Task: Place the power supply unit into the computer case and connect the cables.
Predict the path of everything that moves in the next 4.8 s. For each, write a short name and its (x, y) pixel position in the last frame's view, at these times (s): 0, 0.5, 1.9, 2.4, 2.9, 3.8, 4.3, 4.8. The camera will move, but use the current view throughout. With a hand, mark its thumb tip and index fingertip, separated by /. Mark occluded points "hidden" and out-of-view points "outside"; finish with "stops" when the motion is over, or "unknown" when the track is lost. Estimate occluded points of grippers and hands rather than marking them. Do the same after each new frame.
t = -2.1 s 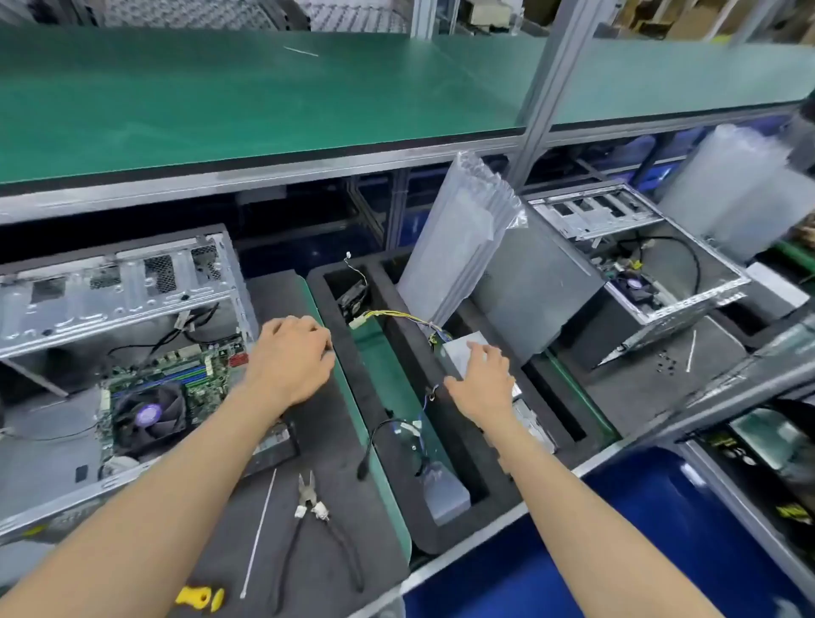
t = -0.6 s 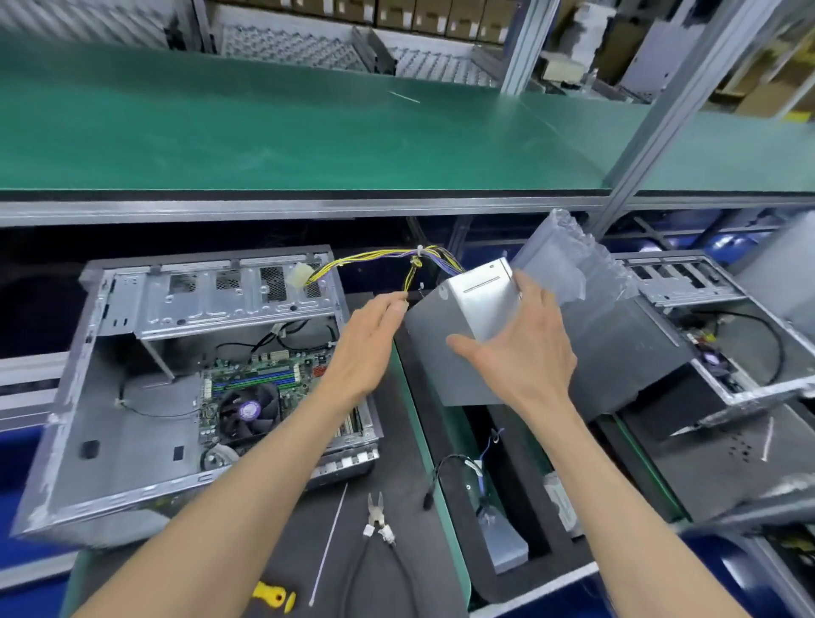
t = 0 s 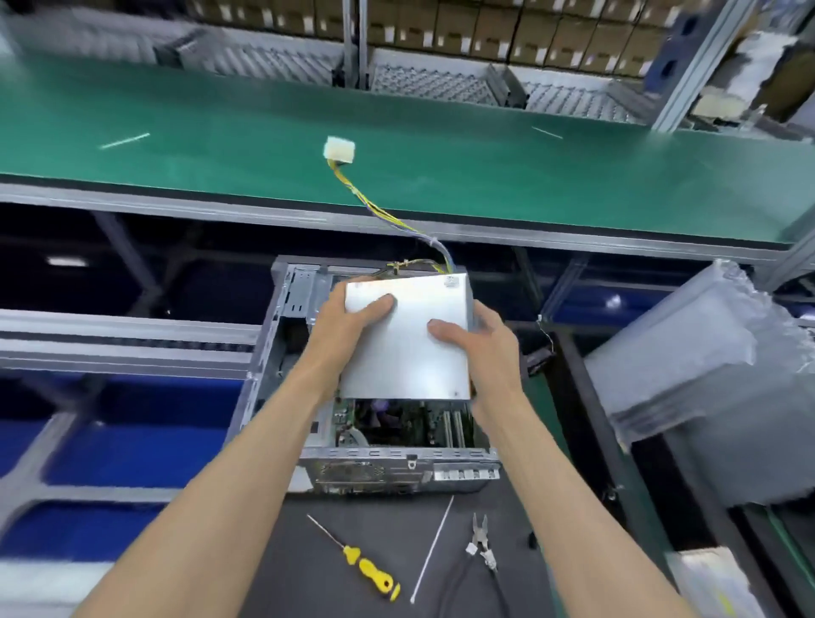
silver power supply unit: (406, 338) (352, 355) (316, 375) (302, 379) (297, 380) (295, 389) (290, 393) (288, 392)
left hand: (394, 297)/(379, 284) (354, 332)/(330, 267) (343, 360)/(285, 309) (335, 357)/(278, 334) (327, 350)/(280, 324) (280, 365)/(276, 346) (271, 364)/(276, 354) (269, 351)/(275, 339)
right hand: (428, 325)/(459, 301) (387, 343)/(375, 324) (344, 347)/(340, 353) (333, 351)/(333, 355) (321, 344)/(325, 360) (317, 351)/(325, 345) (301, 347)/(304, 358) (294, 341)/(293, 357)

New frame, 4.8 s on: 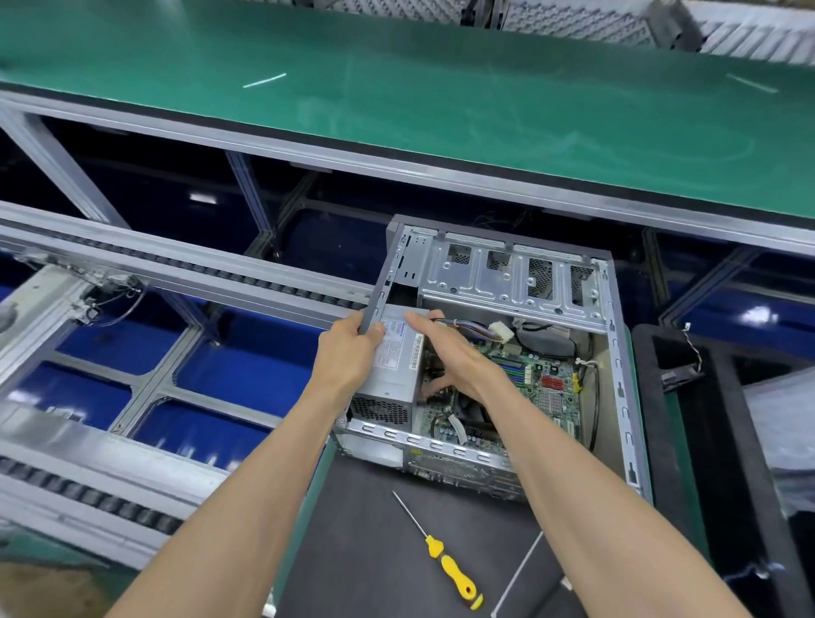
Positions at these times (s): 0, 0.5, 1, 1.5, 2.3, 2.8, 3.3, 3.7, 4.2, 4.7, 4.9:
silver power supply unit: (392, 364) (397, 364) (397, 359) (399, 359) (396, 379) (393, 382) (394, 382) (396, 385) (396, 386) (400, 392) (403, 394)
left hand: (379, 318)/(387, 306) (400, 412)/(407, 320) (412, 410)/(403, 331) (412, 414)/(406, 330) (399, 338)/(409, 324) (373, 445)/(403, 350) (385, 438)/(397, 344) (390, 464)/(401, 341) (393, 468)/(408, 346) (428, 352)/(407, 338) (425, 348)/(408, 342)
right hand: (406, 311)/(399, 326) (411, 307)/(402, 327) (416, 304)/(404, 324) (420, 311)/(416, 330) (402, 314)/(398, 345) (394, 319)/(386, 340) (398, 313)/(397, 323) (394, 320)/(387, 325) (392, 324)/(382, 340) (458, 354)/(452, 353) (486, 372)/(479, 367)

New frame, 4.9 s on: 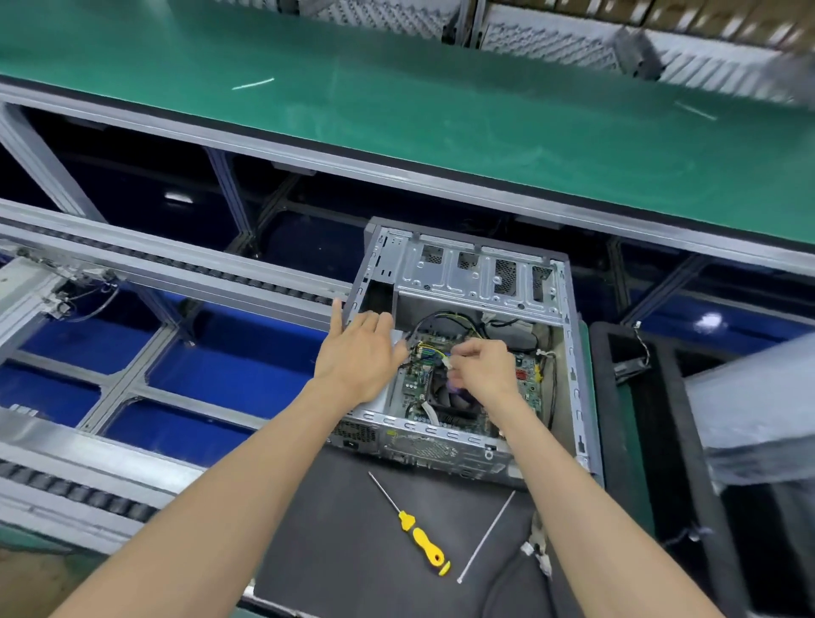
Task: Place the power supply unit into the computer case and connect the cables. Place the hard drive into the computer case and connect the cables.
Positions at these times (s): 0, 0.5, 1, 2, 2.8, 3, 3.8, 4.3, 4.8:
silver power supply unit: (378, 380) (355, 369) stops
hard drive: hidden outside outside outside (799, 490) (780, 464) (714, 451) (749, 479) (810, 525)
small black case fan: (630, 370) (630, 370) (630, 370) (630, 370) (675, 362) (679, 349) (540, 390) (452, 416) (452, 416)
bunch of blue and black cables: hidden (659, 552) (659, 552) (659, 552) (659, 552) (659, 552) (659, 552) (663, 558) (684, 562)
left hand: (399, 335)/(383, 331) (527, 366)/(536, 360) (696, 489)/(690, 480) (673, 432)/(668, 422) (656, 357)/(680, 368) (647, 332)/(683, 346) (555, 370)/(566, 382) (641, 519)/(652, 521) (674, 526)/(692, 537)
right hand: (454, 359)/(448, 354) (541, 390)/(530, 371) (741, 554)/(742, 533) (792, 576)/outside (789, 479)/(814, 500) (771, 452)/(785, 460) (711, 433)/(724, 435) (742, 460)/(774, 481) (801, 504)/outside

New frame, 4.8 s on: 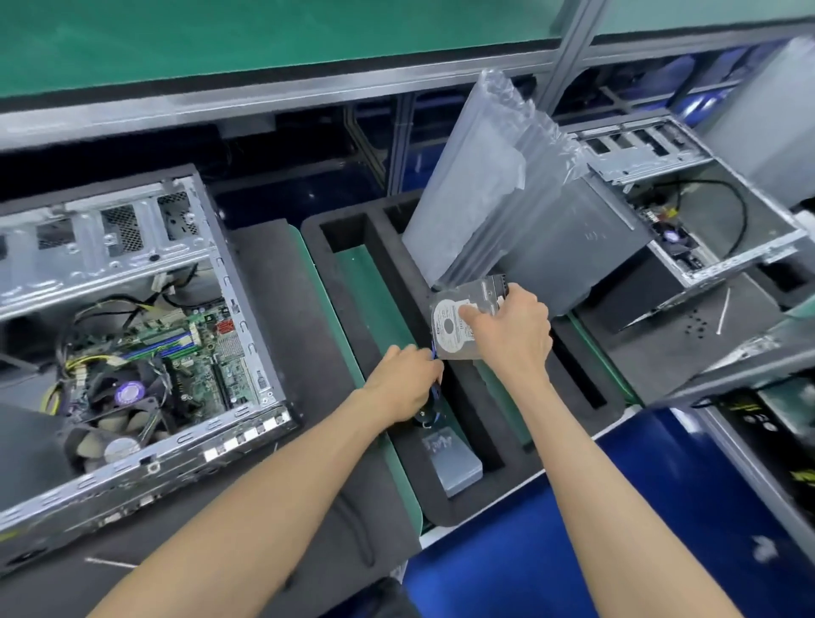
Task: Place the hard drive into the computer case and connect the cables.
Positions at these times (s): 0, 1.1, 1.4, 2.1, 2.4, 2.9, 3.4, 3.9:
hard drive: (467, 320) (107, 312) (103, 362) (157, 319) (164, 312) (167, 308) (162, 289) (166, 283)
bunch of blue and black cables: (429, 398) outside outside stops
left hand: (413, 374)/(432, 371) (44, 289)/(104, 338) (111, 314)/(125, 320) (148, 285)/(124, 294) (169, 301)/(155, 295) (174, 300)/(166, 295) (165, 294)/(153, 290) (159, 293)/(150, 291)
right hand: (463, 304)/(492, 312) (128, 288)/(160, 288) (163, 389)/(91, 344) (158, 362)/(175, 353) (173, 348)/(166, 342) (169, 346)/(170, 345) (162, 319)/(184, 315) (150, 320)/(206, 301)

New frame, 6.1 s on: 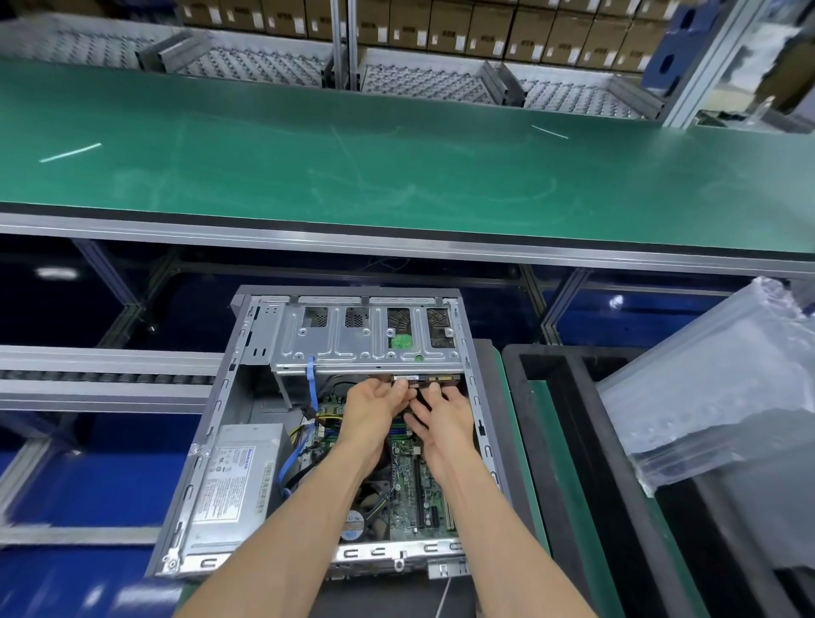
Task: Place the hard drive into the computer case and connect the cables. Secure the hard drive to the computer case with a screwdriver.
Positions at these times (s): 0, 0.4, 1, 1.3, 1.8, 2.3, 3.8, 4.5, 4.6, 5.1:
left hand: (405, 383)/(383, 381) (379, 403)/(386, 383) (337, 414)/(378, 401) (379, 450)/(421, 423) (382, 448)/(384, 400) (387, 463)/(386, 453) outside outside/(569, 616) outside/(557, 613) outside/(519, 607)

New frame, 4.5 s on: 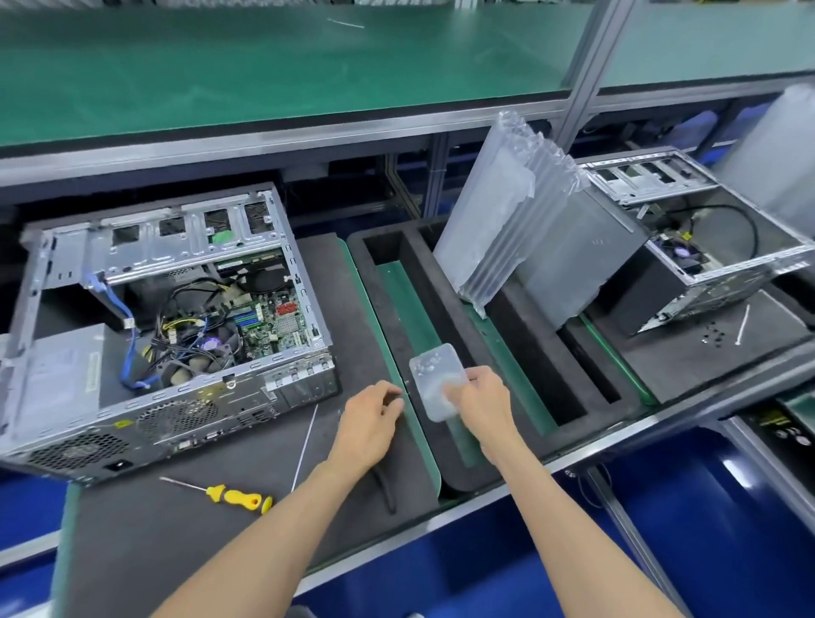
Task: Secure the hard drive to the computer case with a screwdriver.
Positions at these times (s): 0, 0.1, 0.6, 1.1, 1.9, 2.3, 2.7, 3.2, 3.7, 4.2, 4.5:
clear plastic screw box: (439, 381) (416, 398) (373, 426) (378, 428) (386, 434) (381, 443) (378, 438) (395, 441) (396, 429) (387, 438) (387, 438)
left hand: (396, 399)/(400, 393) (383, 409)/(394, 396) (363, 442)/(363, 401) (359, 448)/(367, 416) (376, 454)/(365, 423) (361, 438)/(360, 429) (338, 400)/(333, 393) (355, 404)/(365, 402) (411, 417)/(410, 426) (368, 410)/(373, 409) (349, 415)/(357, 416)
right hand: (451, 387)/(458, 379) (424, 402)/(431, 392) (394, 435)/(395, 451) (381, 472)/(387, 423) (400, 457)/(379, 394) (398, 466)/(384, 377) (415, 434)/(402, 407) (439, 440)/(425, 420) (425, 438)/(424, 423) (418, 427)/(414, 421) (404, 438)/(411, 446)

